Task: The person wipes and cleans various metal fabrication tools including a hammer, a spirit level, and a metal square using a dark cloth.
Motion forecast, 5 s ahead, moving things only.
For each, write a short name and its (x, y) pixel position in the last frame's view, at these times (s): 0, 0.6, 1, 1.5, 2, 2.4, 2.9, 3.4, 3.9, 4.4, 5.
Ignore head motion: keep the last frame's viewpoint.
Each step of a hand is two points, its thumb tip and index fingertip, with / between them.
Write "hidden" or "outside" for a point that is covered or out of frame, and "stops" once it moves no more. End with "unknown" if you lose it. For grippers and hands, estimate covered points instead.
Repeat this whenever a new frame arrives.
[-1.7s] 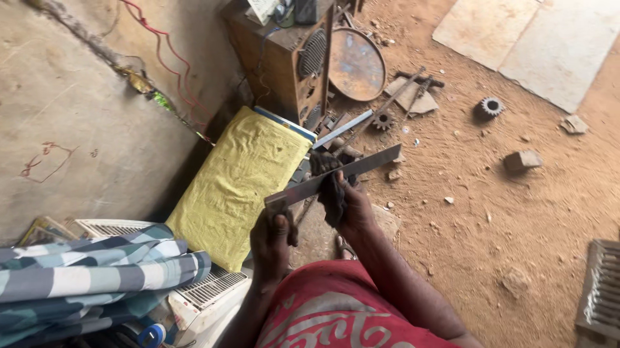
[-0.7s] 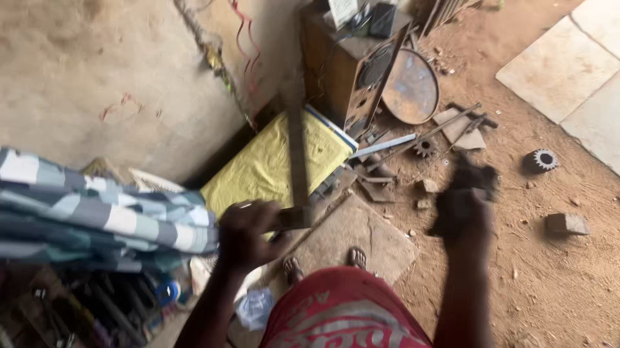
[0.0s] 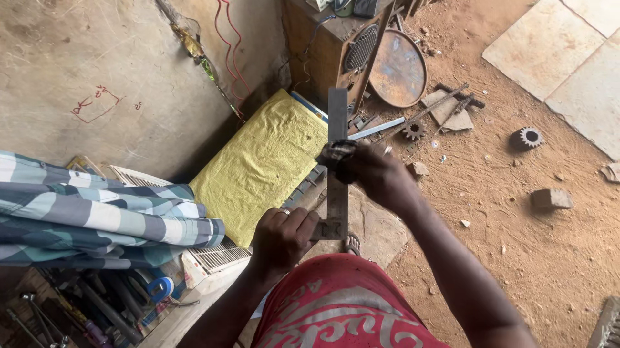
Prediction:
metal try square: (337, 179) (348, 166) (340, 162) (357, 180) (340, 224) (303, 187) (332, 159) (335, 157) (309, 133) (278, 178) (232, 182)
dark wiping cloth: (341, 159) (330, 200) (375, 196) (335, 224) (345, 221) (519, 149) (325, 208) (361, 167) (341, 179) (336, 182) (348, 181)
left hand: (311, 233)/(311, 217) (312, 220)/(306, 215) (301, 226)/(304, 209) (323, 233)/(311, 225) (308, 253)/(310, 229) (294, 232)/(289, 204) (305, 216)/(304, 214) (307, 219)/(305, 209) (329, 204)/(318, 176) (310, 172)/(321, 168) (281, 181)/(289, 186)
right hand: (345, 186)/(336, 181) (340, 221)/(337, 213) (358, 206)/(358, 198) (340, 230)/(337, 224) (370, 198)/(374, 195) (518, 151)/(496, 153) (331, 212)/(325, 197) (373, 150)/(371, 144) (339, 187)/(344, 163) (342, 182)/(332, 181) (356, 184)/(345, 168)

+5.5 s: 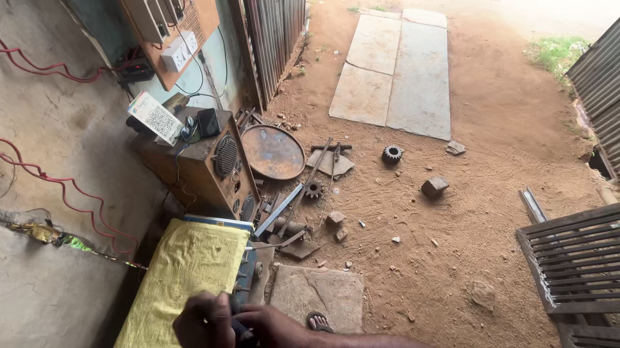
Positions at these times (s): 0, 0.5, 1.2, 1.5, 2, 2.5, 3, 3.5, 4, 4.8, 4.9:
metal try square: (225, 327) (144, 330) (226, 329) (175, 327) (166, 320) (162, 288) (151, 306) (141, 307) (181, 288) (216, 297) (208, 274)
dark wiping cloth: (240, 327) (226, 309) (251, 315) (246, 301) (240, 309) (275, 267) (269, 243) (250, 260) (261, 293) (216, 233) (216, 296)
left hand: (213, 301)/(213, 306) (197, 307)/(194, 308) (190, 340)/(192, 333) (178, 319)/(194, 315) (187, 301)/(193, 312) (167, 292)/(175, 271) (155, 310)/(169, 289) (150, 306)/(155, 295) (195, 316)/(212, 279) outside/(233, 305) outside/(224, 308)
right hand: (241, 340)/(226, 328) (232, 309)/(222, 291) (250, 312)/(245, 314) (247, 302)/(237, 306) (241, 324)/(235, 313) (268, 286)/(263, 274) (265, 255)/(255, 248) (245, 281)/(234, 271) (264, 304)/(263, 299) (210, 238)/(211, 231) (207, 263)/(215, 254)

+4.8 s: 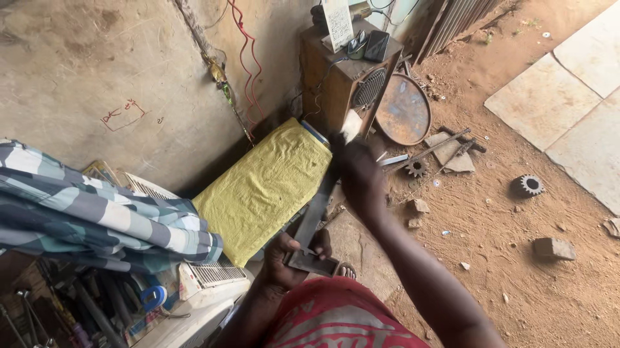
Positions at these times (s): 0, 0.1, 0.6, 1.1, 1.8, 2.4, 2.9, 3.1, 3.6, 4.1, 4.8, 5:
metal try square: (317, 208) (319, 185) (311, 204) (338, 206) (332, 191) (330, 182) (329, 182) (337, 185) (332, 191) (313, 225) (319, 240) (317, 239)
dark wiping cloth: (347, 157) (314, 207) (328, 186) (361, 211) (393, 188) (326, 199) (325, 201) (320, 212) (319, 217) (357, 175) (390, 213) (362, 215)
left hand: (294, 244)/(324, 223) (289, 239)/(315, 220) (278, 238)/(304, 231) (311, 259)/(321, 202) (252, 205)/(275, 191) (251, 209)/(280, 190) (248, 200)/(276, 192) (249, 201)/(278, 194) (244, 199)/(276, 178) (223, 229)/(250, 243) (216, 248)/(249, 268) (220, 250)/(255, 267)
right hand: (339, 158)/(344, 152) (323, 176)/(332, 173) (328, 168)/(326, 166) (367, 179)/(355, 180) (383, 192)/(374, 187) (316, 213)/(313, 203) (313, 210)/(310, 208) (313, 211)/(313, 207) (315, 236)/(307, 225) (345, 197)/(339, 193) (421, 203)/(412, 185) (372, 221)/(374, 190)

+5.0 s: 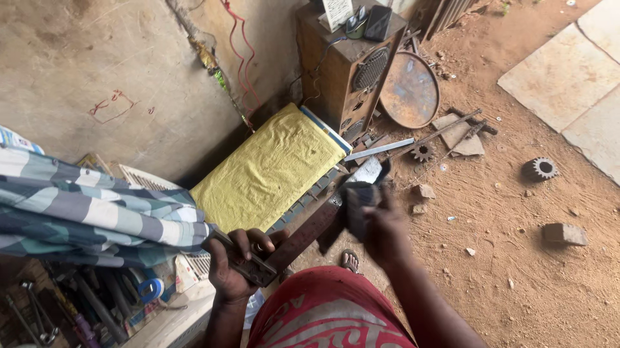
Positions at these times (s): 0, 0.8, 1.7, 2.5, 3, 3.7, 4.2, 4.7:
metal try square: (310, 230) (329, 226) (311, 234) (306, 240) (252, 260) (205, 327) (94, 335) (98, 332)
dark wiping cloth: (356, 206) (375, 176) (379, 178) (371, 188) (358, 218) (229, 265) (274, 269) (275, 269)
left hand: (210, 242)/(246, 258) (242, 217)/(272, 243) (217, 233)/(243, 254) (209, 244)/(237, 263) (177, 302)/(202, 295) outside outside outside
right hand: (366, 212)/(369, 180) (389, 165)/(387, 157) (376, 169)/(377, 158) (372, 190)/(374, 170) (341, 190)/(338, 187) (214, 242)/(217, 248) (266, 253)/(261, 238) (270, 260)/(269, 258)

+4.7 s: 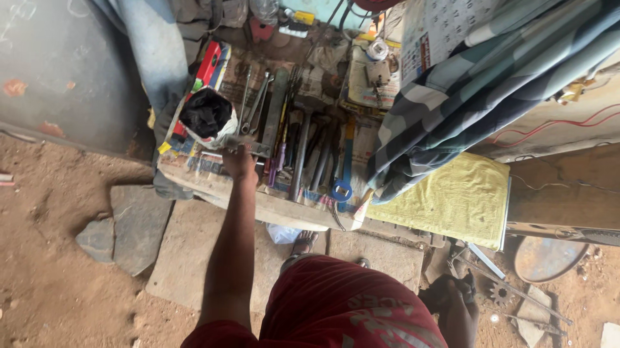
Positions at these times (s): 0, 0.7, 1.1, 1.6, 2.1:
dark wiping cloth: (446, 292) (454, 291) (456, 292) (445, 292) (460, 286)
left hand: (245, 141)/(236, 141) (234, 151)/(226, 158) (220, 136)/(206, 135) (246, 140)/(222, 134) (468, 301)/(482, 278)

